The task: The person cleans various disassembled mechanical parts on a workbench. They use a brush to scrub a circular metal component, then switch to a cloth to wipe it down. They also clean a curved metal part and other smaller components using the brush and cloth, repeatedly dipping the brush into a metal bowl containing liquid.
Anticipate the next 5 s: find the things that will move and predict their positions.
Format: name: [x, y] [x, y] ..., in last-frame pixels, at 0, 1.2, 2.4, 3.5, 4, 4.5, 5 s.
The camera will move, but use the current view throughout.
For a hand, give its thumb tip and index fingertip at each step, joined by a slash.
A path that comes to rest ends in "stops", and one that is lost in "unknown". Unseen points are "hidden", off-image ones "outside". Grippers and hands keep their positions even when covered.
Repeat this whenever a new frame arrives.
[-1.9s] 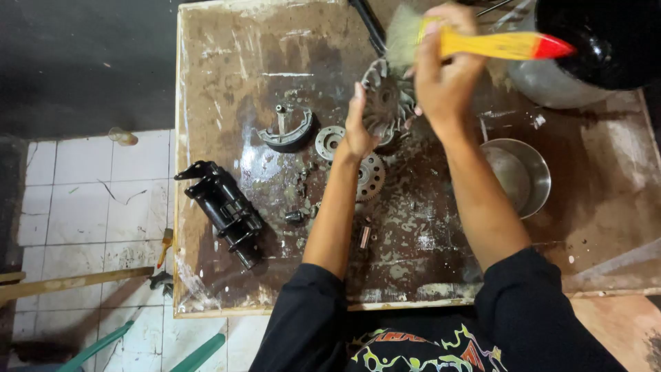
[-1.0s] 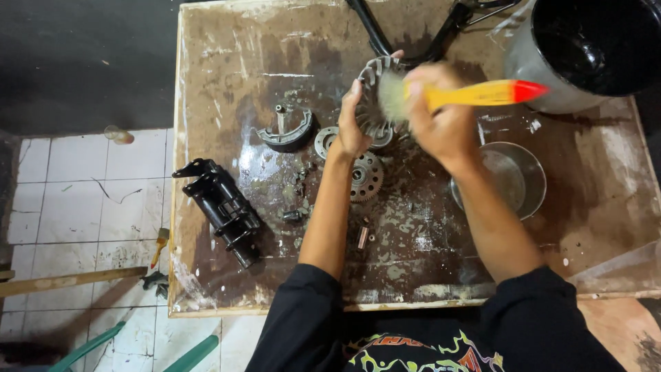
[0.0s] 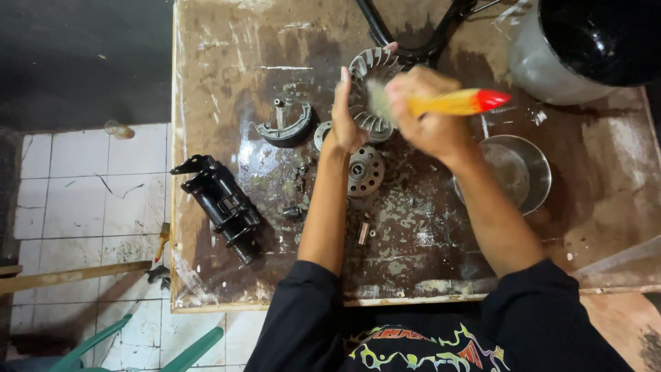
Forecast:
round finned metal pulley plate: [372, 91] [362, 76] [365, 73] [397, 73] [376, 74] [388, 78] [385, 80]
yellow paintbrush with red tip: [437, 104] [453, 58] [432, 91] [483, 78] [531, 93] [540, 81] [406, 97]
left hand: [340, 71]/[386, 81] [321, 65]/[364, 43] [343, 71]/[367, 32] [384, 79]/[398, 34] [368, 75]/[367, 67] [388, 70]/[373, 61] [353, 75]/[393, 62]
right hand: [394, 92]/[395, 91] [408, 43]/[408, 38] [377, 83]/[376, 81] [434, 61]/[427, 60] [470, 69]/[471, 58] [497, 55]/[485, 58] [384, 82]/[388, 75]

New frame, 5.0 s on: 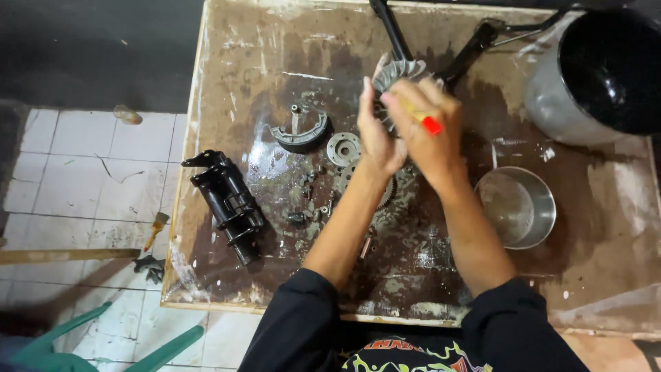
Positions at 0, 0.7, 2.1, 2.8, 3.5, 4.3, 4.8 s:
round finned metal pulley plate: [395, 91] [397, 82] [387, 117] [403, 127] [380, 110] [379, 89] [357, 76]
yellow paintbrush with red tip: [413, 111] [462, 109] [442, 135] [437, 114] [401, 188] [565, 187] [539, 166]
small reddish-brown scouring cloth: hidden hidden hidden hidden [481, 205] [481, 205] [497, 206]
left hand: [364, 83]/[405, 75] [367, 73]/[401, 61] [344, 84]/[375, 72] [393, 97]/[426, 99] [349, 81]/[394, 71] [365, 74]/[379, 67] [332, 73]/[344, 52]
right hand: [394, 93]/[398, 87] [395, 104]/[399, 92] [416, 104]/[421, 98] [419, 89]/[424, 91] [368, 159]/[376, 146] [530, 190]/[542, 191] [492, 205]/[503, 192]

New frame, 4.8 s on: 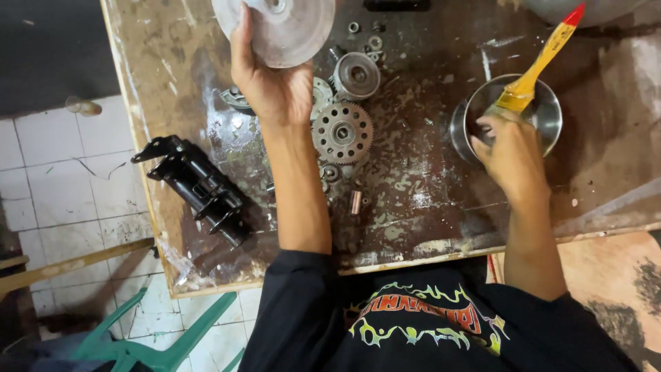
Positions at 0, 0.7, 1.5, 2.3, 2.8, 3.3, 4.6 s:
round finned metal pulley plate: [276, 14] [281, 25] [370, 45] [351, 44] [345, 58] [343, 63] [336, 40]
small reddish-brown scouring cloth: [481, 134] [509, 137] [406, 52] [374, 27] [321, 127] [349, 28] [317, 100]
left hand: [241, 19]/outside [230, 29]/outside [321, 30]/outside [305, 21]/outside [298, 16]/outside [305, 8]/outside [287, 26]/outside
right hand: [475, 136]/[486, 119] [495, 134]/[490, 123] [404, 61]/[404, 58] [344, 97]/[330, 44] [323, 131]/[307, 106] [337, 56]/[313, 24] [334, 85]/[302, 78]

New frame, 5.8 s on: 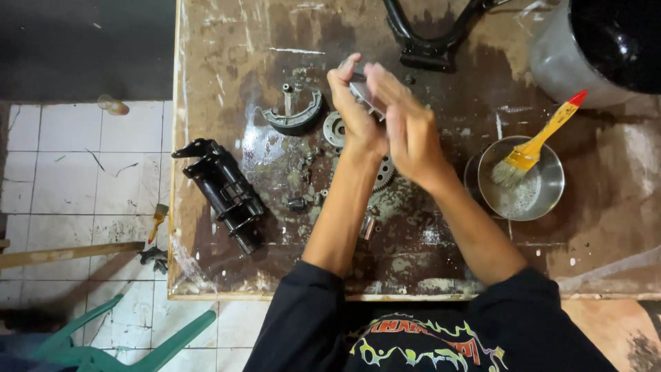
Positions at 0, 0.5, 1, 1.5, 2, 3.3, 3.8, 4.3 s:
round finned metal pulley plate: [367, 95] [362, 96] [372, 63] [412, 80] [404, 86] [397, 75] [383, 92] [402, 84]
small reddish-brown scouring cloth: hidden hidden [384, 51] [433, 57] hidden hidden hidden hidden
left hand: [343, 66]/[361, 60] [339, 79]/[369, 52] [374, 68]/[366, 27] [422, 106]/[411, 16] [384, 85]/[417, 39] [324, 73]/[405, 29] [340, 68]/[409, 36] [390, 72]/[418, 30]
right hand: [392, 107]/[371, 77] [375, 114]/[362, 70] [395, 85]/[385, 45] [432, 64]/[421, 57] [429, 62]/[421, 26] [401, 125]/[392, 85] [395, 127]/[393, 73] [418, 127]/[408, 75]

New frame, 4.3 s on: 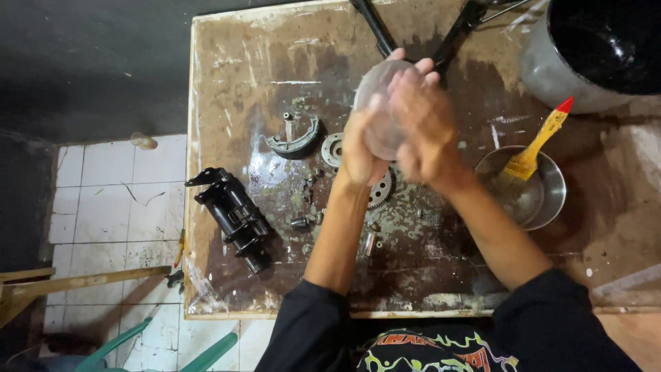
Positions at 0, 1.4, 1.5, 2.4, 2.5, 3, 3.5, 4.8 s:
round finned metal pulley plate: [384, 105] [403, 100] [401, 93] [392, 102] [387, 99] [391, 111] [379, 100] [392, 93]
small reddish-brown scouring cloth: hidden [393, 110] [409, 95] [419, 91] [419, 89] [416, 101] [375, 124] [418, 82]
left hand: [368, 97]/[395, 55] [384, 91]/[397, 97] [366, 86]/[395, 88] [376, 93]/[379, 86] [371, 92]/[376, 85] [368, 97]/[377, 107] [348, 89]/[363, 96] [367, 99]/[374, 95]
right hand: [404, 143]/[389, 97] [413, 126]/[408, 133] [414, 118]/[411, 123] [426, 122]/[420, 88] [421, 126]/[413, 87] [404, 142]/[411, 101] [393, 132]/[392, 117] [423, 114]/[417, 85]

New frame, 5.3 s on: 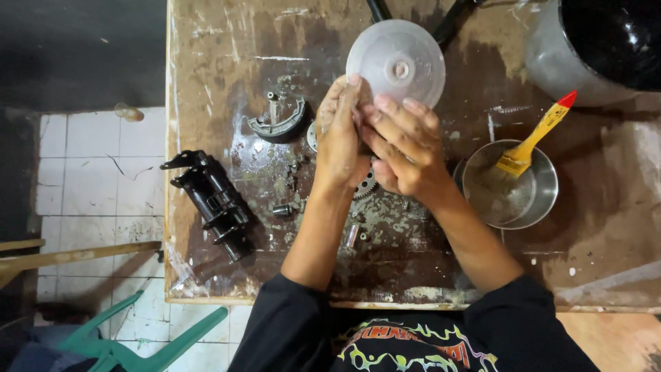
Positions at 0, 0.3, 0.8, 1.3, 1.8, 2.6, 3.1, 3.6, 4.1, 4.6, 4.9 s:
round finned metal pulley plate: [396, 68] [409, 71] [383, 68] [367, 99] [388, 126] [374, 89] [352, 92] [342, 98] [371, 79] [390, 92] [378, 82]
small reddish-brown scouring cloth: [367, 122] [393, 116] [439, 89] [382, 113] [375, 94] [361, 60] [353, 76] [347, 90] hidden hidden hidden
left hand: [354, 84]/[365, 83] [377, 90]/[379, 87] [372, 89]/[361, 80] [327, 86]/[362, 61] [376, 91]/[426, 76] [371, 105]/[385, 59] [339, 89]/[381, 46] [319, 93]/[366, 48] [354, 86]/[393, 36] [366, 82]/[414, 53] [339, 72]/[405, 39]
right hand: [383, 139]/[374, 112] [375, 139]/[398, 95] [438, 99]/[436, 78] [388, 130]/[373, 97] [400, 122]/[386, 78] [364, 110]/[369, 39] [340, 164]/[348, 83] [347, 159]/[349, 113] [356, 130]/[356, 77] [388, 108]/[396, 42] [369, 135]/[375, 84]

